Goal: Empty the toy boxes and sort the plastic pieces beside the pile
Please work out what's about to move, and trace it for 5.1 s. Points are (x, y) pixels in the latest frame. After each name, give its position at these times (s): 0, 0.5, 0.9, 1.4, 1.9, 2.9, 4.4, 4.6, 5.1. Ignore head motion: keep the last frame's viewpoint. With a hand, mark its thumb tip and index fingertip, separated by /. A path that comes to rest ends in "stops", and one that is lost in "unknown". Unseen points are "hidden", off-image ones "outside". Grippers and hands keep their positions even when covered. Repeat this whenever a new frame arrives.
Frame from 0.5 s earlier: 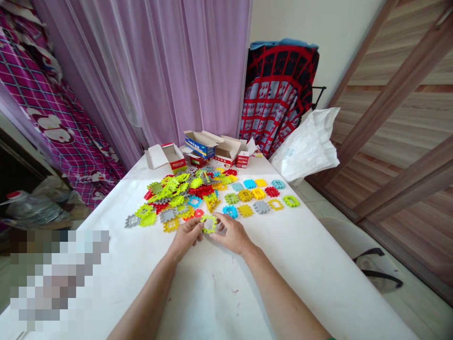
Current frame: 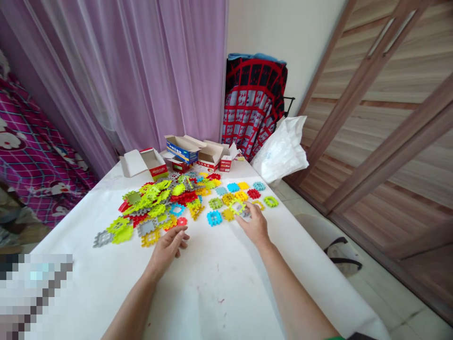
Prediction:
lime green square frame piece: (242, 211) (280, 200) (273, 199) stops
left hand: (185, 231)/(187, 230) (188, 233)/(187, 231) (189, 234)/(188, 232) (189, 234)/(188, 232) (189, 235)/(188, 232) (180, 234)/(181, 233) (170, 200)/(169, 205) (186, 215)/(183, 222) (197, 227)/(190, 228)
right hand: (237, 214)/(243, 203) (276, 203)/(284, 201) (272, 204)/(278, 200) (271, 204)/(278, 201) (272, 208)/(281, 201) (256, 212)/(259, 202) (221, 218)/(218, 211) (220, 219)/(217, 212) (202, 234)/(206, 217)

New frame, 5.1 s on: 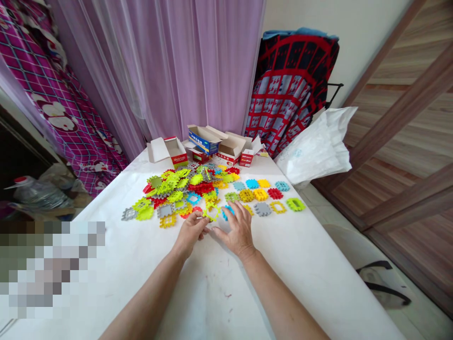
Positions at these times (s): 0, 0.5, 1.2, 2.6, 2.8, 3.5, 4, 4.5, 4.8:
lime green square frame piece: (210, 215) (214, 219) (214, 219) (297, 201) stops
right hand: (215, 226)/(221, 209) (219, 226)/(221, 210) (222, 226)/(222, 211) (297, 207)/(306, 205) (297, 207)/(306, 205) (296, 209)/(303, 207) (294, 210)/(303, 208) (293, 209)/(305, 207) (298, 211)/(309, 207)

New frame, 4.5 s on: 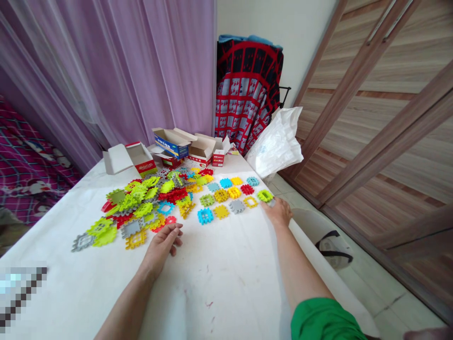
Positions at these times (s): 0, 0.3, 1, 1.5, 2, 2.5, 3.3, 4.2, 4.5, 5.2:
left hand: (182, 229)/(182, 227) (180, 230)/(181, 228) (174, 244)/(176, 240) (176, 248)/(178, 247) (173, 248)/(177, 248) (142, 234)/(149, 232) (126, 213)/(129, 209) (139, 218)/(141, 215) (144, 219)/(145, 217) (150, 231)/(150, 237)
right hand: (264, 202)/(273, 198) (268, 203)/(276, 198) (250, 229)/(253, 218) (226, 237)/(226, 224) (204, 233)/(200, 222) (171, 230)/(163, 223) (168, 237)/(159, 229) (171, 234)/(165, 224) (172, 234)/(166, 225) (165, 239)/(169, 217)

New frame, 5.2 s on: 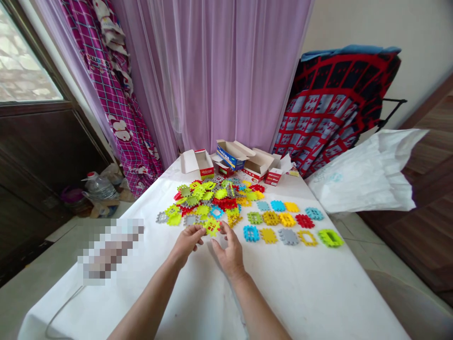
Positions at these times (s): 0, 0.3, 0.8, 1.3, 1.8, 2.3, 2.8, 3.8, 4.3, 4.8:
lime green piece with cut-out centre: (211, 226) (217, 234) (301, 233) (329, 234) stops
solid lime green square piece: hidden hidden hidden hidden hidden hidden hidden (209, 213) (229, 233) (236, 238)
left hand: (208, 228)/(204, 232) (212, 235)/(208, 237) (200, 233)/(199, 228) (198, 234)/(196, 228) (197, 231)/(196, 227) (197, 230)/(196, 226) (197, 229)/(197, 227) (207, 216)/(207, 219) (228, 237)/(223, 235) (234, 244)/(230, 238)
right hand: (215, 239)/(222, 221) (221, 244)/(224, 227) (287, 238)/(297, 233) (335, 238)/(343, 238) (332, 239)/(341, 238) (336, 241)/(348, 240) (299, 234)/(299, 227) (273, 231)/(270, 224) (248, 240)/(251, 226) (237, 248)/(238, 230)

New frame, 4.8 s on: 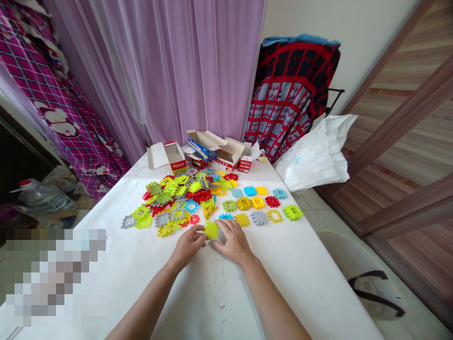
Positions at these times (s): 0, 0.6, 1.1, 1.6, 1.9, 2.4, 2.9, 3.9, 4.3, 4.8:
solid lime green square piece: (211, 230) (251, 214) (286, 226) (283, 228) stops
solid lime green square piece: hidden hidden hidden hidden hidden hidden hidden (239, 191) (290, 252) (294, 243)
left hand: (209, 236)/(206, 231) (197, 236)/(198, 233) stops
right hand: (213, 239)/(213, 222) (249, 220)/(256, 210) (281, 229)/(292, 227) (281, 232)/(291, 230) (280, 232)/(292, 229) (283, 230)/(294, 228) (240, 197)/(238, 188) (244, 193)/(245, 187) (296, 248)/(294, 242) (291, 247)/(299, 239)

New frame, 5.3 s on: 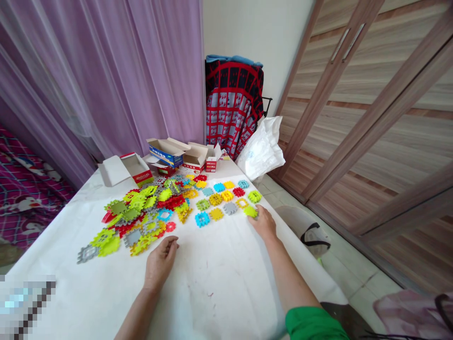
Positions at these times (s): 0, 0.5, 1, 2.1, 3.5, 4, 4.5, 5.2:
solid lime green square piece: (251, 212) (254, 211) (263, 208) stops
solid lime green square piece: hidden hidden hidden hidden hidden hidden (171, 220) (188, 236)
left hand: (176, 243)/(177, 241) (175, 243)/(177, 241) (176, 243)/(177, 241) (173, 246)/(177, 243) (179, 230)/(175, 219) (174, 224)/(173, 222) (174, 218)/(175, 222) (185, 234)/(185, 239)
right hand: (251, 217)/(255, 206) (253, 216)/(260, 204) (262, 211)/(269, 201) (196, 235)/(189, 232) (196, 234)/(190, 234) (197, 234)/(190, 234) (197, 234)/(190, 233) (191, 243)/(189, 226)

